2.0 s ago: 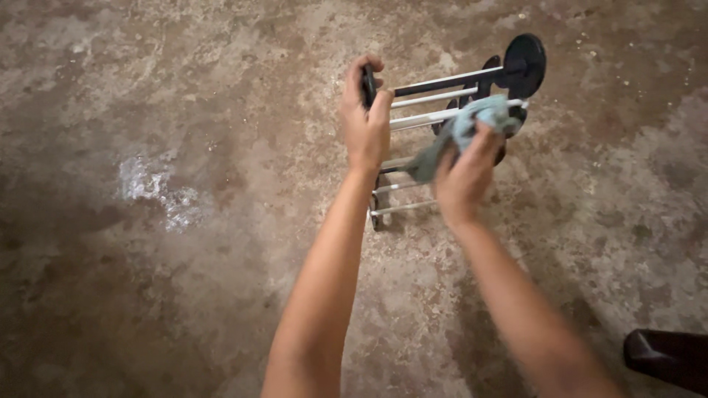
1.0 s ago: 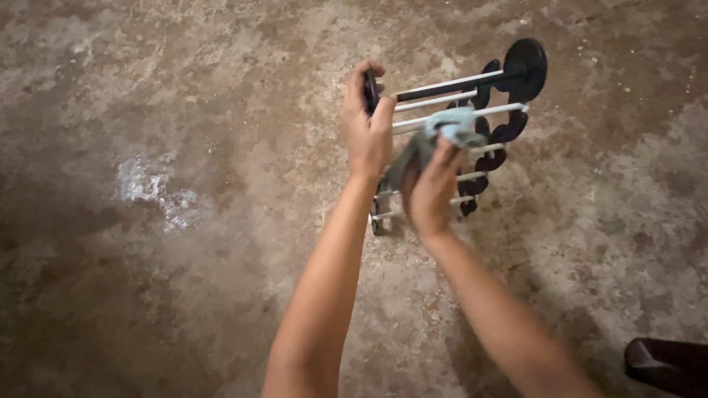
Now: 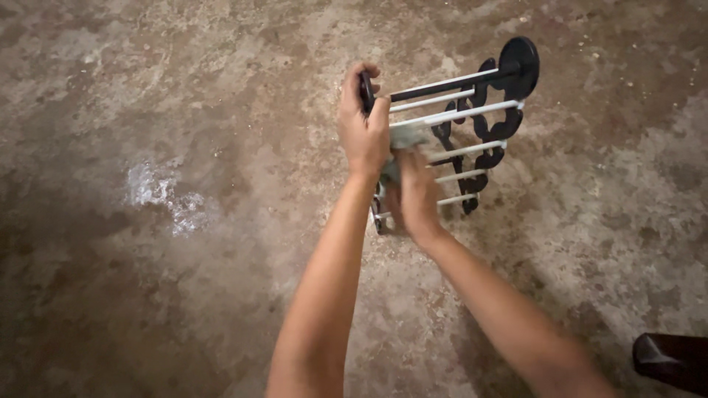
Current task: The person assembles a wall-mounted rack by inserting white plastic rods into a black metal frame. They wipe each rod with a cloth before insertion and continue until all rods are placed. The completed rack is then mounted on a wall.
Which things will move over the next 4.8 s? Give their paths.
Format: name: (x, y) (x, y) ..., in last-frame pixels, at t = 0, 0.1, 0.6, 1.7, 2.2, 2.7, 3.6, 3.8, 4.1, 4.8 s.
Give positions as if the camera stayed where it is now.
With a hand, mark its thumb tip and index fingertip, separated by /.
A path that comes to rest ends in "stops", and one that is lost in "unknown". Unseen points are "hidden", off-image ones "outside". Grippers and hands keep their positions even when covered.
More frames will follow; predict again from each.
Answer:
light blue cloth: (403, 142) (398, 162) (472, 153) (397, 175) (490, 150) (395, 162) (418, 186) (468, 171) (437, 186) (431, 206)
left hand: (382, 98)/(371, 68) (378, 95)/(367, 66) (389, 141)/(345, 113) (376, 160)/(357, 123) (378, 156)/(355, 129) (367, 162)/(353, 127) (375, 158)/(355, 134) stops
right hand: (397, 172)/(400, 144) (394, 185)/(389, 163) (464, 182)/(480, 153) (406, 183)/(404, 170) (491, 168)/(504, 145) (400, 188)/(395, 162) (439, 190)/(429, 178) (491, 181)/(493, 164) (421, 207)/(442, 181) (437, 199)/(439, 190)

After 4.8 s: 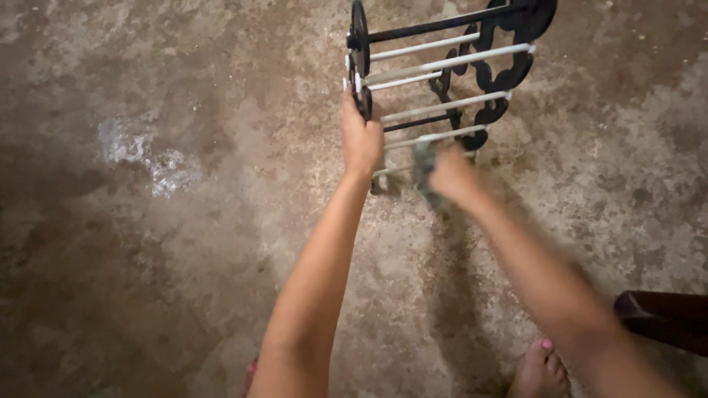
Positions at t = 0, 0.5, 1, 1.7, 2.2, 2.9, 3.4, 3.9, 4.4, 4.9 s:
black rack with white rods: (431, 84) (403, 95) (385, 93) (410, 46) (400, 46) (408, 49) (375, 83) (381, 102) (395, 94) (392, 94)
light blue cloth: (427, 168) (470, 233) (542, 25) (486, 55) (454, 93) (382, 172) (495, 195) (465, 48) (365, 80) (461, 82)
left hand: (371, 110)/(351, 86) (350, 84)/(346, 89) (521, 61)/(480, 4) (432, 46)/(449, 32) (433, 31)/(447, 19) (432, 31)/(439, 23) (292, 7)/(295, 54) (314, 48)/(297, 26) (331, 38)/(314, 17) (326, 40)/(309, 18)
right hand: (433, 161)/(436, 151) (477, 213)/(445, 197) (555, 58)/(576, 13) (432, 110)/(446, 81) (418, 125)/(408, 104) (394, 188)/(384, 174) (514, 142)/(488, 117) (430, 90)/(491, 55) (376, 115)/(359, 93) (449, 104)/(464, 82)

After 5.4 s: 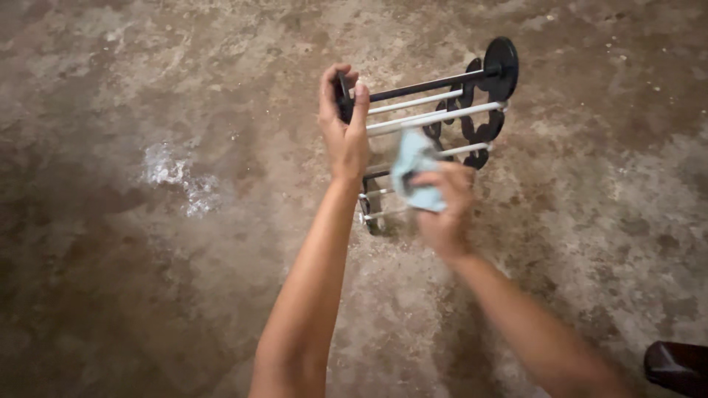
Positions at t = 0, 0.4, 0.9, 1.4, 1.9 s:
light blue cloth: (416, 171) (465, 155) (395, 200) (382, 201) (532, 188)
left hand: (359, 84)/(344, 65) (366, 84)/(345, 61) (361, 85)/(343, 65) (369, 87)/(346, 62) (370, 124)/(303, 90)
right hand: (421, 189)/(419, 184) (462, 174)/(499, 149) (412, 216)/(404, 199) (381, 232)/(382, 208) (531, 192)/(521, 163)

